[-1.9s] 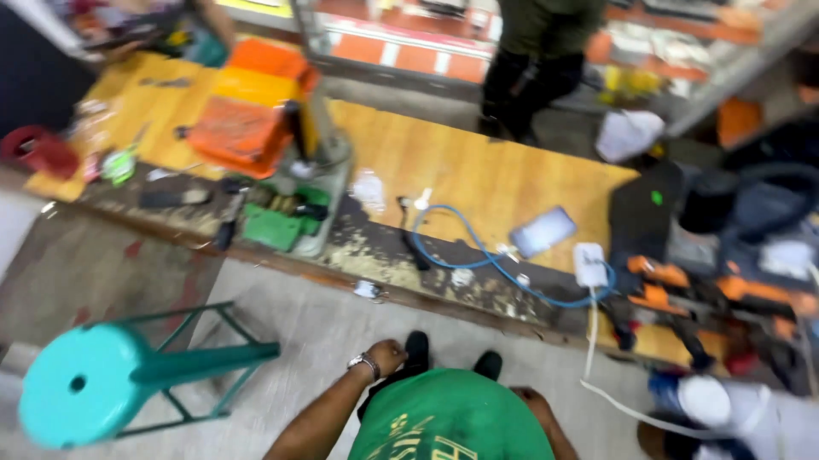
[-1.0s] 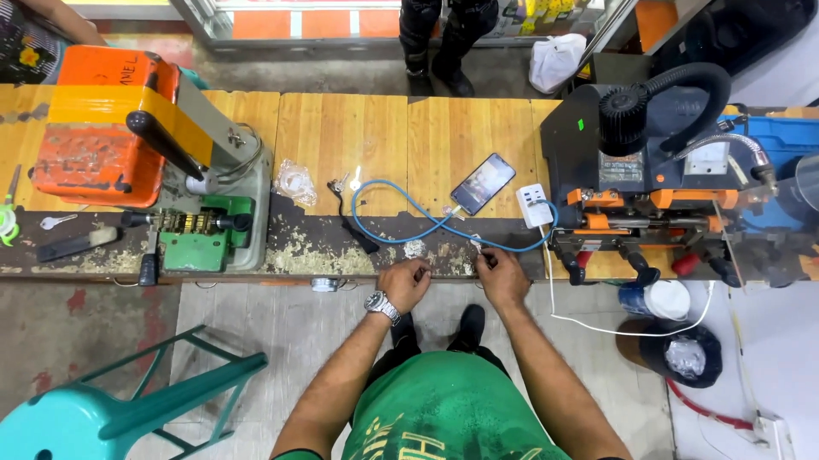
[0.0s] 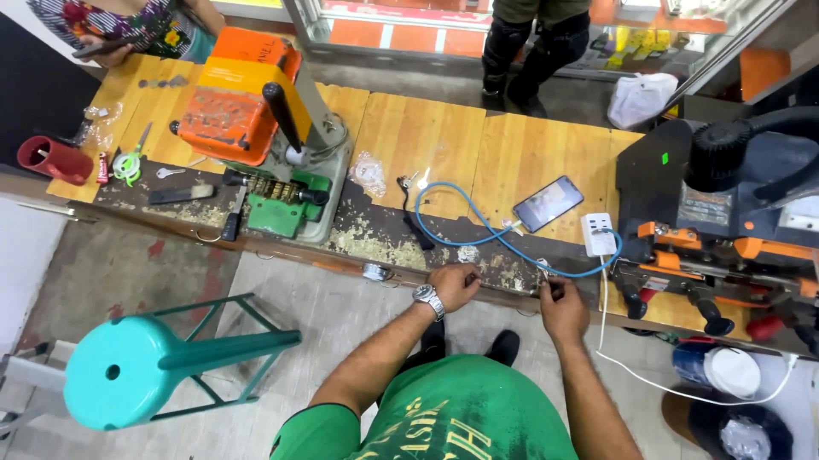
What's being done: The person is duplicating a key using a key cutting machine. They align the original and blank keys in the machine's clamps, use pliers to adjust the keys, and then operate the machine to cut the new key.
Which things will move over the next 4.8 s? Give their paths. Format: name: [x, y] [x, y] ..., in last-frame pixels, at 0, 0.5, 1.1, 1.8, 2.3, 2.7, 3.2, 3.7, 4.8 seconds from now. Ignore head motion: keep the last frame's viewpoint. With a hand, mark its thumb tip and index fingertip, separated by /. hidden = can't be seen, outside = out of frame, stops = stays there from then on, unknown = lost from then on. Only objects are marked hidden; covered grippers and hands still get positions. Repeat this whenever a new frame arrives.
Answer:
key with black strap: [411, 221] [411, 221] [411, 225] [505, 276] [602, 271] [602, 276] [596, 272] stops
left hand: [478, 283]/[479, 277] [477, 282]/[480, 276] [406, 188]/[402, 181] [521, 250]/[522, 239] [613, 274]/[624, 267] stops
right hand: [544, 286]/[551, 284] [544, 287]/[549, 286] [545, 291]/[548, 288] [548, 301]/[546, 296] [573, 356]/[569, 350] [640, 319]/[606, 315] [630, 309]/[628, 318] [638, 310]/[622, 313] [635, 306]/[616, 315]

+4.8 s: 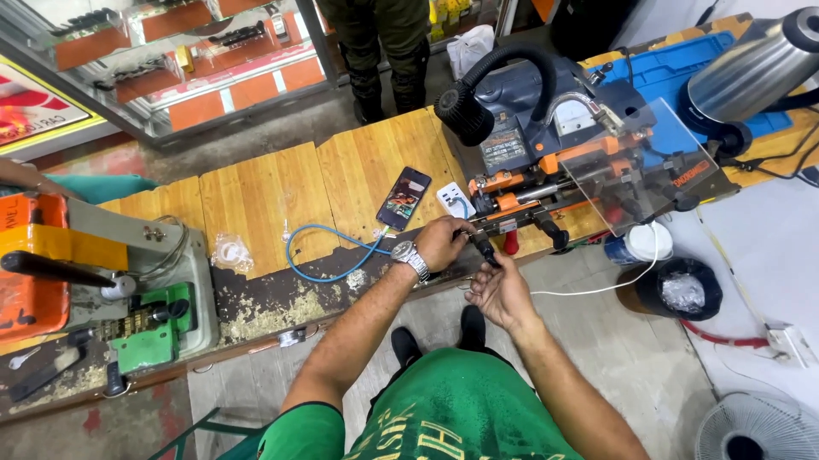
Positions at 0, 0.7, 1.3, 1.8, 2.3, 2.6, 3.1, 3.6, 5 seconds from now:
key with black strap: [461, 236] [435, 270] [437, 269] [446, 263] [445, 262] [445, 263] [446, 262] [452, 264] [457, 244]
left hand: [467, 236]/[474, 229] [465, 239]/[472, 226] [455, 244]/[473, 224] [455, 239]/[481, 231] [456, 241]/[479, 232] [458, 243]/[479, 234] [457, 245]/[483, 231] [465, 243]/[463, 238] [463, 245]/[461, 242]
right hand: [494, 254]/[484, 269] [491, 252]/[473, 275] [490, 256]/[473, 274] [486, 257]/[478, 276] [482, 262]/[484, 282] [484, 263]/[492, 284] [490, 255]/[475, 276] [480, 259]/[480, 278] [481, 255]/[484, 284]

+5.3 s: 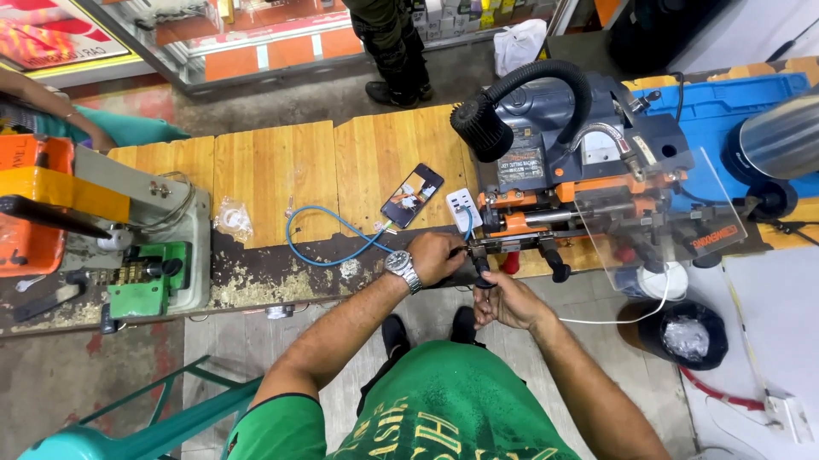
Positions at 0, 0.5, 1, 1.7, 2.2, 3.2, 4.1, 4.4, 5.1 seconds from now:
key with black strap: [458, 253] [457, 254] [458, 253] [445, 260] [437, 283] [453, 265] stops
left hand: [463, 256]/[462, 251] [463, 256]/[462, 250] [464, 252]/[462, 248] [451, 253]/[450, 251] [456, 262]/[462, 269] [455, 251]/[462, 243] stops
right hand: [483, 269]/[476, 300] [481, 269]/[483, 296] [469, 273]/[481, 296] [468, 289]/[491, 291] [470, 268]/[469, 260] [471, 268]/[476, 291] [483, 270]/[474, 284] [474, 279]/[489, 284] [483, 275]/[492, 287]

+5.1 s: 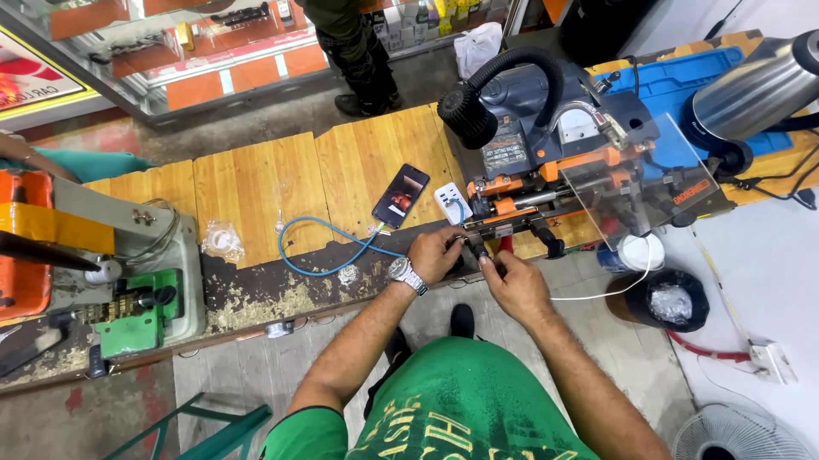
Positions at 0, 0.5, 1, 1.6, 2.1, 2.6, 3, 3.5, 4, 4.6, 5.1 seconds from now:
key with black strap: [456, 258] [457, 259] [458, 259] [456, 259] [456, 261] [453, 256] [443, 271] [441, 275] [438, 275] [439, 275] [447, 275]
left hand: [460, 243]/[465, 234] [461, 243]/[468, 235] [461, 243]/[469, 234] [462, 242]/[468, 235] [462, 242]/[468, 235] [465, 252]/[463, 222] [452, 251]/[475, 229] [454, 240]/[476, 237] [453, 248]/[474, 238] [454, 249]/[475, 239] [451, 263]/[477, 210]
right hand: [486, 261]/[495, 272] [493, 261]/[485, 278] [489, 264]/[477, 277] [490, 256]/[479, 276] [481, 263]/[493, 285] [484, 258]/[473, 282] [483, 260]/[472, 285] [481, 265]/[473, 287] [477, 273]/[477, 290] [487, 265]/[470, 282] [481, 264]/[473, 289]

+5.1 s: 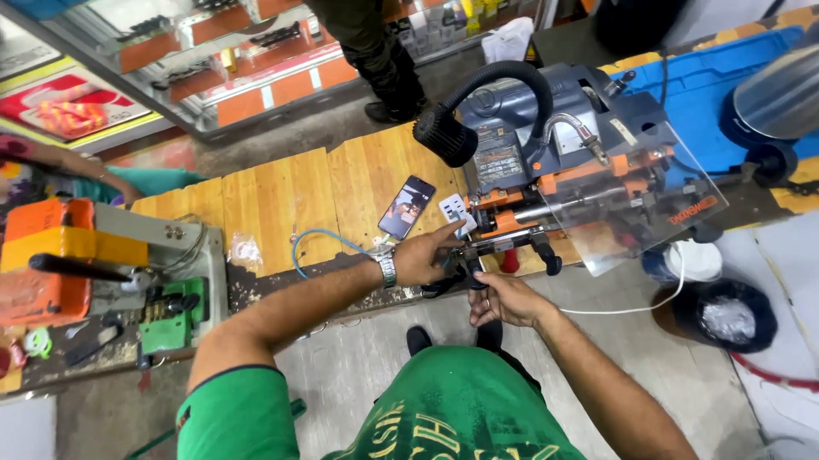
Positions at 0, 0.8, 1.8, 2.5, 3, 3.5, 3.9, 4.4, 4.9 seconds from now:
silver blank key: [294, 235] [294, 235] [290, 224] [280, 235] [393, 295] [492, 318] [444, 313] [482, 296] [511, 253]
left hand: [440, 273]/[466, 219] [449, 272]/[437, 226] [303, 228]/[304, 220] [289, 243]/[286, 247] [385, 296]/[391, 287] [481, 321]/[475, 310] [436, 319]/[432, 311] [477, 297]/[477, 290] [499, 258]/[512, 249]
right hand: [475, 274]/[468, 299] [468, 272]/[465, 299] [485, 303]/[469, 323] [476, 306]/[472, 318] [460, 311]/[458, 303] [498, 316]/[489, 308] [485, 243]/[479, 231] [494, 298]/[487, 286] [534, 273]/[542, 260]

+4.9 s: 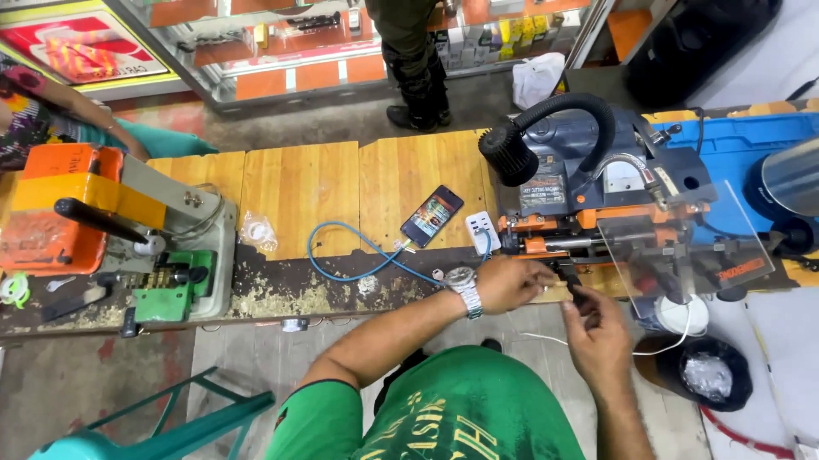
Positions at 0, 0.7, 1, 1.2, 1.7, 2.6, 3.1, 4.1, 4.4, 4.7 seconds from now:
silver blank key: [554, 282] [554, 263] stops
black clamp knob: [580, 298] [567, 288] stops
left hand: [538, 285]/[550, 278] [543, 268]/[550, 264] [550, 271]/[557, 265] [551, 270]/[559, 265] [550, 271]/[559, 265] [549, 276]/[566, 265] [546, 277]/[566, 265] stops
right hand: [570, 306]/[579, 294] [572, 291]/[562, 308] [577, 291]/[559, 306] [580, 295]/[555, 303] [579, 292]/[565, 305] [572, 297]/[571, 309] [576, 294]/[559, 318] [576, 288]/[562, 305] [581, 288]/[555, 308] [575, 291]/[557, 302]

